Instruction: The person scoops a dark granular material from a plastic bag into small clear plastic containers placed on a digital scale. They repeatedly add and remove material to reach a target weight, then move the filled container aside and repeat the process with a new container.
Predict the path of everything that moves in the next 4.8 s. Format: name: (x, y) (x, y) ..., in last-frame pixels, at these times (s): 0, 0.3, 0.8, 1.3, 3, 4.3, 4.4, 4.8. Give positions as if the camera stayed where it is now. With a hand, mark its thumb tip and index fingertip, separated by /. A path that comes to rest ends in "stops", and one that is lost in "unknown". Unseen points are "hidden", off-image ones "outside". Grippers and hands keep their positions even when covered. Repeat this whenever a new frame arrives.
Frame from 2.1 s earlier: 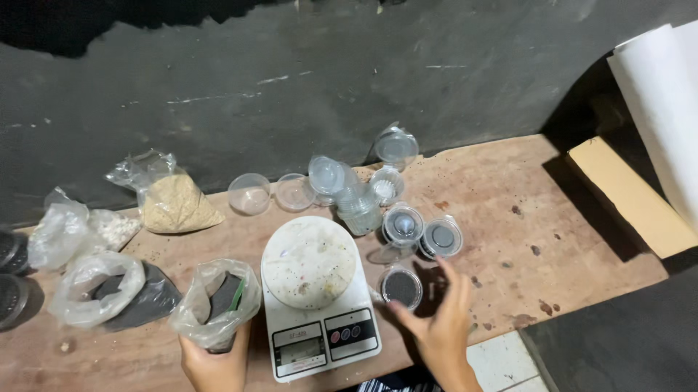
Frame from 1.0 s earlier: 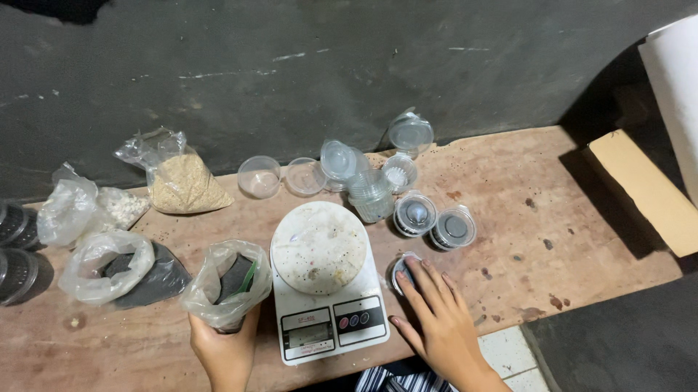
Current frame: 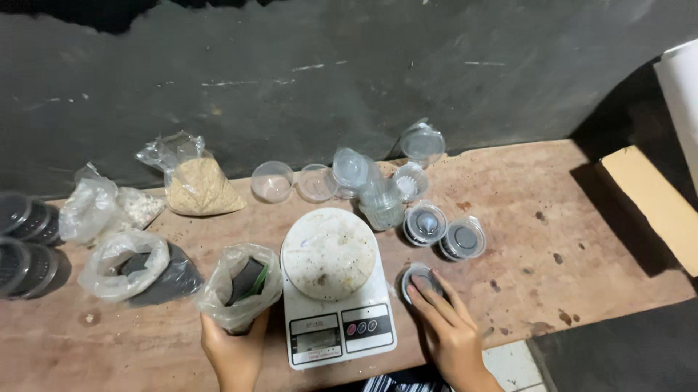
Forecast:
clear plastic bag of dark granules with rolled rim: (240, 287) (242, 288) (251, 285) (254, 290) (218, 312) stops
green plastic spoon: (260, 281) (263, 279) (267, 278) (270, 285) hidden hidden hidden (235, 282)
small clear plastic cup with hinged lid: (420, 284) (465, 241) (452, 203) stops
small clear plastic cup with hinged lid: (380, 198) (380, 198) (380, 198) (380, 203) (192, 335) (223, 350) (222, 345) (213, 343)
left hand: (266, 306)/(224, 290) (267, 307)/(226, 292) (271, 309)/(235, 296) (271, 315)/(231, 287) (152, 360)/(176, 308) (191, 361)/(195, 338) (203, 343)/(189, 338) (165, 376)/(189, 334)
right hand: (424, 308)/(408, 288) (488, 249)/(492, 234) (457, 193)/(462, 195) (385, 202)/(373, 194) (225, 368)/(209, 341) (226, 291)/(255, 294) (214, 290)/(252, 284) (225, 276)/(268, 282)

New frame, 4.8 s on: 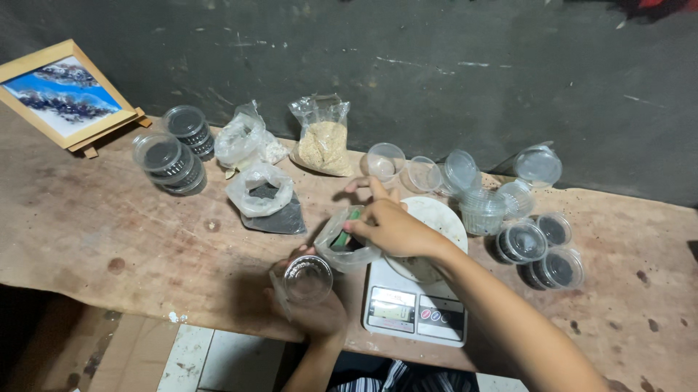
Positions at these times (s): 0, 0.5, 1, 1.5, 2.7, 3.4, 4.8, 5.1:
clear plastic bag of dark granules with rolled rim: (346, 242) (346, 242) (346, 242) (346, 242) (346, 242) (346, 242) (349, 246) (333, 253)
green plastic spoon: (346, 232) (372, 220) (383, 203) (319, 244) (361, 226) (361, 226) (361, 226) (347, 234)
small clear plastic cup with hinged lid: (308, 279) (300, 271) (301, 260) (305, 267) (366, 291) (452, 275) (433, 233) (433, 233)
left hand: (267, 291)/(293, 264) (269, 292)/(279, 257) (280, 270)/(293, 242) (278, 273)/(298, 242) (336, 286)/(379, 267) (349, 303)/(361, 280) (352, 279)/(317, 232) (338, 277)/(313, 242)
right hand: (339, 224)/(375, 241) (375, 205)/(398, 230) (396, 185)/(399, 211) (326, 226)/(347, 255) (431, 279)/(424, 243) (439, 305)/(478, 239) (443, 258)/(481, 213) (479, 260)/(493, 234)

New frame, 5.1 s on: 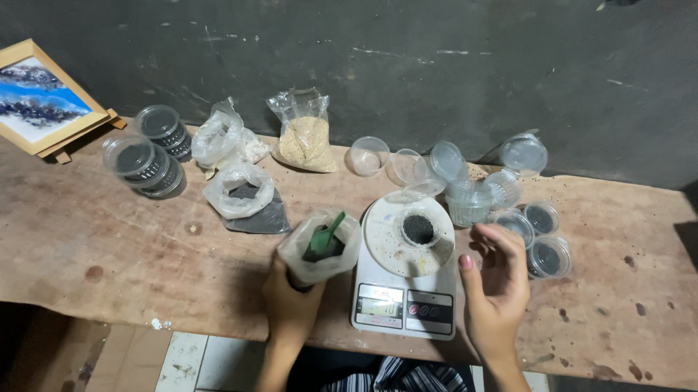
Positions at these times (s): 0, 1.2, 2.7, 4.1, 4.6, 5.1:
clear plastic bag of dark granules with rolled rim: (318, 252) (344, 282) (360, 274) (330, 273) stops
green plastic spoon: (326, 234) (357, 304) (414, 275) (456, 224) (460, 221) (461, 223)
left hand: (325, 275)/(298, 241) (295, 253)/(321, 237) (303, 258)/(301, 244) (280, 272)/(283, 238) (283, 272)/(286, 240) (284, 267)/(281, 237)
right hand: (463, 255)/(478, 228) (365, 295)/(366, 284) (446, 271)/(447, 283) (482, 223)/(485, 231) (486, 221)/(491, 233) (476, 227)/(489, 235)

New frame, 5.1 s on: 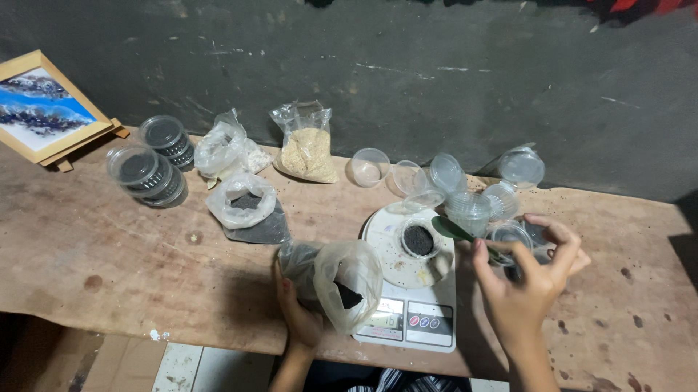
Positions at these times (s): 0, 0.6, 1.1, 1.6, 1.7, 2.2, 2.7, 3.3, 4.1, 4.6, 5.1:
clear plastic bag of dark granules with rolled rim: (330, 282) (338, 285) (349, 288) (341, 281) (341, 280) (339, 279) (337, 281) (343, 285) (344, 271) stops
green plastic spoon: (464, 236) (368, 269) (388, 288) (417, 265) (438, 256) (452, 237) (460, 229) (437, 242) (407, 259) (455, 239) (451, 239)
left hand: (286, 278)/(282, 248) (284, 277)/(295, 247) (293, 282)/(300, 254) (290, 284)/(296, 253) (289, 282)/(296, 253) (286, 279)/(294, 251) (282, 279)/(288, 250) (300, 276)/(300, 250) (295, 276)/(296, 249) stops
right hand: (476, 240)/(489, 247) (377, 283)/(374, 274) (389, 282)/(385, 286) (449, 261)/(444, 259) (471, 254)/(464, 252) (475, 240)/(475, 243) (488, 243)/(486, 240) (370, 282)/(381, 293) (433, 253)/(431, 253) (480, 235)/(480, 240) (470, 233)/(474, 245)

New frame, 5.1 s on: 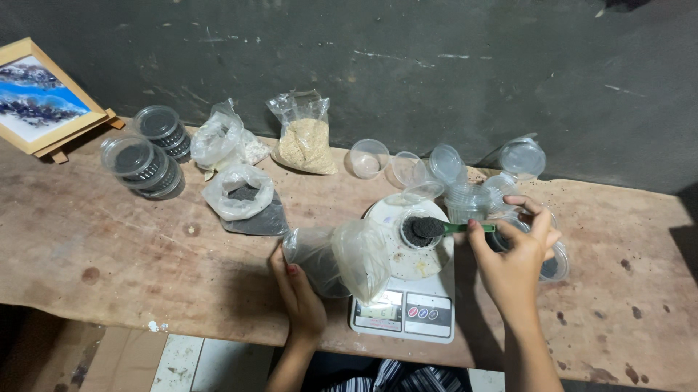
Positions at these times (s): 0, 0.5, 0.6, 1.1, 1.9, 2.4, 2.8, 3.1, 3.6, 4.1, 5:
green plastic spoon: (450, 229) (456, 225) (458, 225) (467, 222) (375, 250) (390, 263) (423, 239) (457, 224) (458, 217) (383, 261) (433, 233)
right hand: (469, 223)/(473, 235) (477, 221)/(483, 238) (479, 221)/(487, 239) (486, 219)/(494, 233) (389, 263)/(393, 257) (389, 257)/(387, 262) (453, 234)/(450, 233) (484, 221)/(484, 227) (482, 225)/(483, 232) (403, 261)/(404, 257) (463, 228)/(461, 228)

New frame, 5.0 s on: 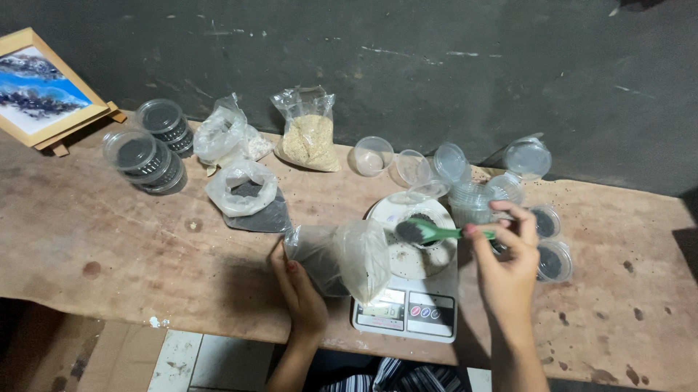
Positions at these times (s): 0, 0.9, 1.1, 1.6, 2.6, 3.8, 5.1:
clear plastic bag of dark granules with rolled rim: (338, 259) (340, 260) (339, 261) (326, 258) (323, 260) (320, 256) (316, 267)
green plastic spoon: (438, 233) (388, 260) (370, 261) (348, 272) (344, 274) (341, 272) (330, 275)
small clear plastic cup with hinged lid: (421, 229) (421, 229) (421, 229) (421, 229) (513, 294) (507, 287) (508, 293)
left hand: (289, 263)/(290, 238) (290, 263)/(290, 237) (288, 264)/(290, 239) (275, 260)/(281, 236) (280, 261)/(281, 238) (282, 258)/(284, 237) (274, 264)/(283, 243)
right hand: (469, 229)/(467, 228) (413, 258)/(414, 258) (381, 258)/(382, 258) (420, 252)/(463, 185) (490, 307)/(542, 281) (487, 314)/(496, 286) (493, 304)/(504, 294)

